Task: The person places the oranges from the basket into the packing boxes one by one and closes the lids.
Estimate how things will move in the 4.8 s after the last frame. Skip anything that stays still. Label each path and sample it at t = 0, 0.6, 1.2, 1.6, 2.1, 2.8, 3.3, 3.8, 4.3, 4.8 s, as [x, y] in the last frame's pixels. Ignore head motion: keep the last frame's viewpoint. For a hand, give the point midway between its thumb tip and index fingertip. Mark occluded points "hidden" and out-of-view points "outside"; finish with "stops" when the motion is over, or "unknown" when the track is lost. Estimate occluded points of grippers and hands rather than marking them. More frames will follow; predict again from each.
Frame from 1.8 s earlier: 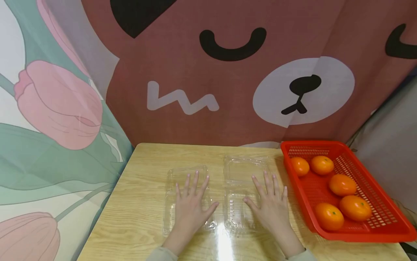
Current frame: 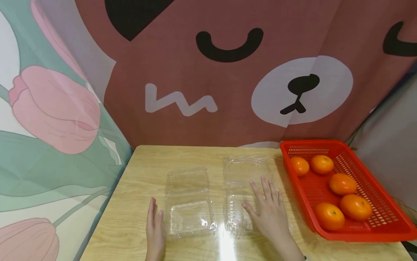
orange: [330, 217] [330, 217] [330, 217] [330, 217] [330, 217] [330, 217] [329, 217] [328, 216] [327, 201] [316, 186]
left hand: [157, 204] [164, 209] [169, 211] stops
right hand: [249, 193] [250, 191] [265, 188] [284, 185] [311, 190] [324, 204] [325, 207] [324, 210] [325, 197] [317, 182]

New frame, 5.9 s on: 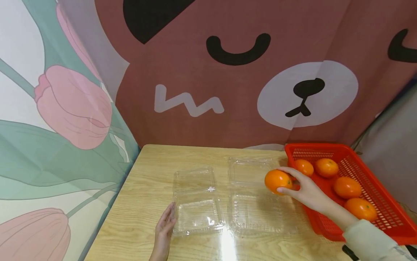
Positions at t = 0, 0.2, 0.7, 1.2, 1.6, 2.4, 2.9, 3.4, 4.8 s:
orange: [278, 182] [269, 185] [244, 196] [225, 205] [213, 210] [207, 212] stops
right hand: [279, 179] [269, 182] [243, 193] [222, 203] [209, 210] [203, 214] [202, 214] [208, 210] [267, 189]

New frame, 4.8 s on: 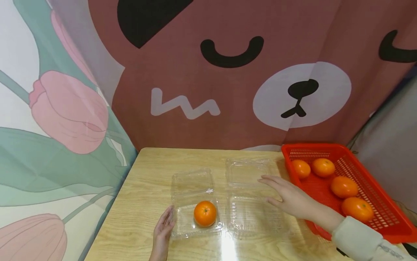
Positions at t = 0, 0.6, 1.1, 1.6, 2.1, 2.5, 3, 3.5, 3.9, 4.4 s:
orange: [300, 169] [300, 169] [300, 169] [300, 169] [300, 169] [300, 169] [300, 167] [301, 167] [302, 167] [309, 159]
right hand: [263, 190] [286, 171] [298, 160] [304, 156] [305, 160] [305, 161] [303, 164] [302, 165] [304, 163] [311, 154]

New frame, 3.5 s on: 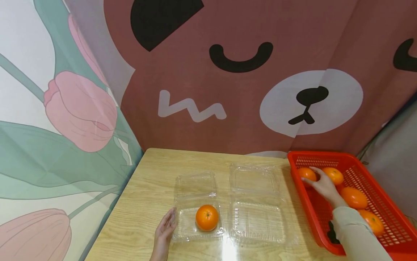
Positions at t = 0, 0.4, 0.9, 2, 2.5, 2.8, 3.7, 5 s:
orange: [307, 176] [309, 176] [316, 168] [280, 172] [244, 182] [227, 190] [194, 206] [183, 221]
right hand: [309, 173] [311, 171] [319, 163] [284, 167] [246, 178] [229, 186] [192, 202] [179, 221]

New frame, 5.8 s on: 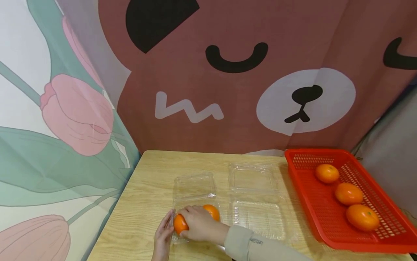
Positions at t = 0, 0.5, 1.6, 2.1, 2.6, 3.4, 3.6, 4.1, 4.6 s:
clear plastic clamshell box: [196, 206] [196, 206] [196, 206] [196, 206] [196, 208] [195, 204] [196, 205] [196, 215] [197, 217]
right hand: [180, 225] [180, 224] [196, 190] [209, 180] [211, 180] [215, 174] [216, 176] [219, 197] [221, 226]

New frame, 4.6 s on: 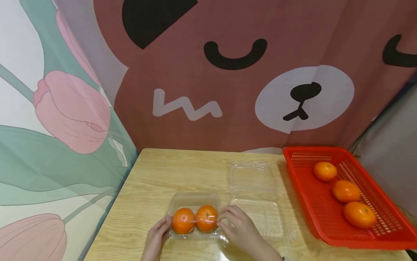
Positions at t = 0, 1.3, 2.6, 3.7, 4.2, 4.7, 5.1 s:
orange: [207, 218] [207, 218] [202, 213] stops
left hand: [171, 218] [173, 230] [170, 235] [187, 242] [219, 235] [229, 229] [232, 222]
right hand: [219, 224] [220, 252] [214, 228] [232, 239] [256, 246] [270, 246] [278, 244]

